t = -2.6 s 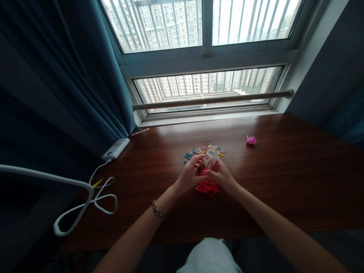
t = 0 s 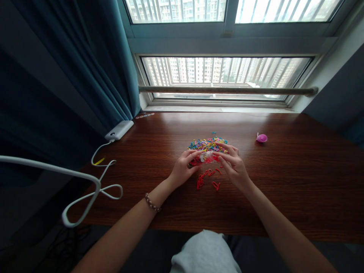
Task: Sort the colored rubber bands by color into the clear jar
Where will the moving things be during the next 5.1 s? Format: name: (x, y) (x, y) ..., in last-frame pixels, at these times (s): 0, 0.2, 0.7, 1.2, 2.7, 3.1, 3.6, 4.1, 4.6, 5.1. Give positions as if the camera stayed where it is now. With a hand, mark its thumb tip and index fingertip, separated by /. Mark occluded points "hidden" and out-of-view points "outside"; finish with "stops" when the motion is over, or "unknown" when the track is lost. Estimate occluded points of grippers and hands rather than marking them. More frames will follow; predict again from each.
clear jar: (202, 158) (199, 150) (187, 147) (191, 147) (192, 146) (192, 148) (193, 148) (196, 153) (204, 159) (204, 158)
bunch of red rubber bands: (206, 179) (206, 179) (206, 179) (206, 179) (205, 182) (203, 181) (201, 181) (203, 183) (218, 161) (213, 159)
left hand: (200, 166)/(203, 153) (200, 164)/(198, 149) (194, 157)/(189, 146) (195, 158)/(189, 145) (194, 158)/(189, 145) (194, 158)/(189, 145) (195, 158)/(190, 145) (194, 159)/(196, 148) (195, 162)/(201, 152) (196, 162)/(200, 152)
right hand: (220, 157)/(212, 153) (229, 152)/(221, 146) (216, 170)/(214, 170) (215, 167)/(211, 169) (213, 182)/(215, 180) (215, 185)/(214, 183) (198, 187)/(199, 172) (204, 184)/(199, 184) (216, 161)/(216, 159) (221, 160)/(217, 151)

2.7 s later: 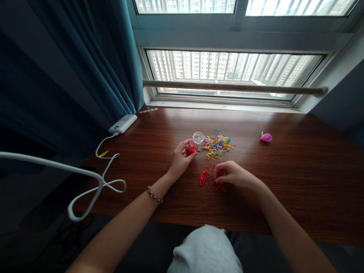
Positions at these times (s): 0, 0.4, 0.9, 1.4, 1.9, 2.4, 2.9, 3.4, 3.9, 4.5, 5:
clear jar: (195, 143) (195, 144) (196, 144) (199, 149) (207, 156) (208, 155) (207, 153) (195, 143) (196, 143) (200, 146) (201, 147)
bunch of red rubber bands: (209, 178) (208, 177) (206, 177) (206, 179) (222, 158) (218, 155) (214, 154) hidden hidden hidden hidden
small bunch of red rubber bands: hidden hidden hidden hidden (209, 179) (209, 179) (209, 179) (209, 179) (209, 175) (200, 175) (198, 176)
left hand: (197, 154)/(192, 141) (198, 154)/(193, 141) (198, 154)/(194, 141) (198, 156)/(199, 144) (198, 158)/(204, 149) (199, 158)/(204, 148) (200, 159)/(204, 148) (199, 154)/(195, 142) (200, 155)/(195, 142) (200, 156)/(197, 143) (199, 156)/(199, 144)
right hand: (216, 179)/(218, 177) (217, 182)/(216, 180) (201, 183)/(201, 168) (206, 180)/(202, 180) (220, 158)/(219, 156) (224, 157)/(221, 149) (231, 154)/(230, 144) (218, 159)/(216, 159) (213, 176)/(211, 177) (203, 174)/(203, 175) (201, 176)/(197, 178)

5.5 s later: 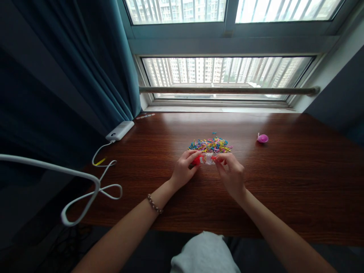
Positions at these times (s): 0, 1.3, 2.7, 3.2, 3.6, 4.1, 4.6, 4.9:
clear jar: (204, 159) (251, 131) (254, 131) stops
blue rubber band: hidden hidden (231, 143) (226, 145) (209, 180) (209, 187) stops
blue rubber band: hidden hidden hidden hidden (190, 143) (212, 177) stops
left hand: (199, 164)/(202, 153) (204, 167)/(202, 152) (191, 144)/(190, 143) (191, 143)/(190, 141) (192, 144)/(191, 142) (211, 177)/(213, 175) (189, 147)/(187, 147) (189, 148)/(187, 148)
right hand: (219, 160)/(218, 161) (247, 135)/(253, 132) (232, 144)/(228, 141) (227, 145)/(226, 145) (213, 177)/(208, 175) (216, 157)/(215, 157) (217, 156)/(216, 156) (218, 154)/(215, 152)

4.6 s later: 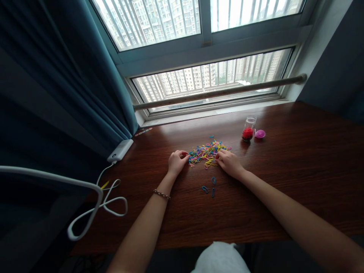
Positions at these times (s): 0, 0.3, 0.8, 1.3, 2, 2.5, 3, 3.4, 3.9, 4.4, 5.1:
left hand: (189, 156)/(187, 155) (189, 156)/(188, 156) (187, 153)/(186, 152) (214, 178)/(214, 176) (181, 152)/(182, 153) (187, 158)/(189, 158) (187, 156)/(187, 156) (186, 152)/(185, 151) (204, 165)/(205, 166) (189, 162)/(187, 163) (189, 158)/(188, 158)
right hand: (217, 160)/(217, 160) (218, 157)/(215, 156) (209, 173)/(210, 174) (221, 152)/(217, 150) (217, 158)/(213, 153) (224, 148)/(220, 146) (225, 146)/(223, 145) (209, 167)/(210, 173) (221, 157)/(221, 156) (223, 152)/(222, 152) (216, 156)/(216, 156)

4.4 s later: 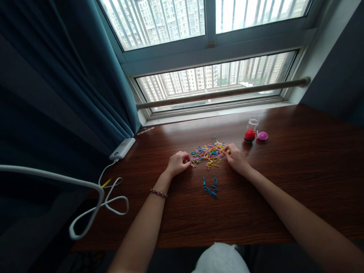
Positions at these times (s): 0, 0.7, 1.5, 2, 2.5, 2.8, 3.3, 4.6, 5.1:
blue rubber band: hidden hidden hidden hidden hidden hidden (189, 153) (215, 207) (215, 207)
left hand: (190, 162)/(189, 163) (191, 158)/(190, 158) (192, 156)/(191, 156) (207, 168)/(202, 173) (190, 156)/(194, 154) (188, 156)/(194, 155) (188, 154)/(189, 154) (187, 151)/(189, 149) (188, 154)/(186, 154)
right hand: (225, 153)/(224, 153) (218, 157)/(218, 157) (215, 181)/(208, 179) (218, 160)/(213, 154) (223, 150)/(220, 147) (223, 152)/(222, 149) (216, 174)/(210, 172) (221, 154)/(217, 155) (220, 155)/(217, 155)

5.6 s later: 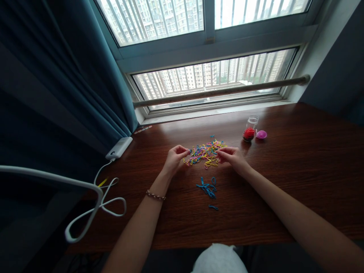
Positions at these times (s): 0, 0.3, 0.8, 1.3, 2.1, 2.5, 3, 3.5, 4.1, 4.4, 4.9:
blue rubber band: (189, 152) (206, 161) (211, 167) (209, 163) (215, 180) (215, 185) (220, 190) stops
left hand: (191, 153)/(188, 153) (207, 160)/(204, 160) (212, 168)/(209, 166) (212, 164)/(209, 164) (213, 179)/(215, 182) (217, 183)/(214, 187) (205, 169)/(205, 172) (193, 162)/(193, 161) (189, 154)/(188, 155) (189, 154)/(188, 154) (192, 163)/(193, 163)
right hand: (219, 153)/(216, 153) (212, 160)/(210, 156) (213, 162)/(211, 162) (243, 123)/(243, 124) (218, 187)/(215, 187) (220, 188)/(215, 181) (216, 152)/(216, 153) (216, 149)/(216, 148) (212, 159)/(210, 159) (211, 184)/(206, 186) (208, 159)/(201, 157)

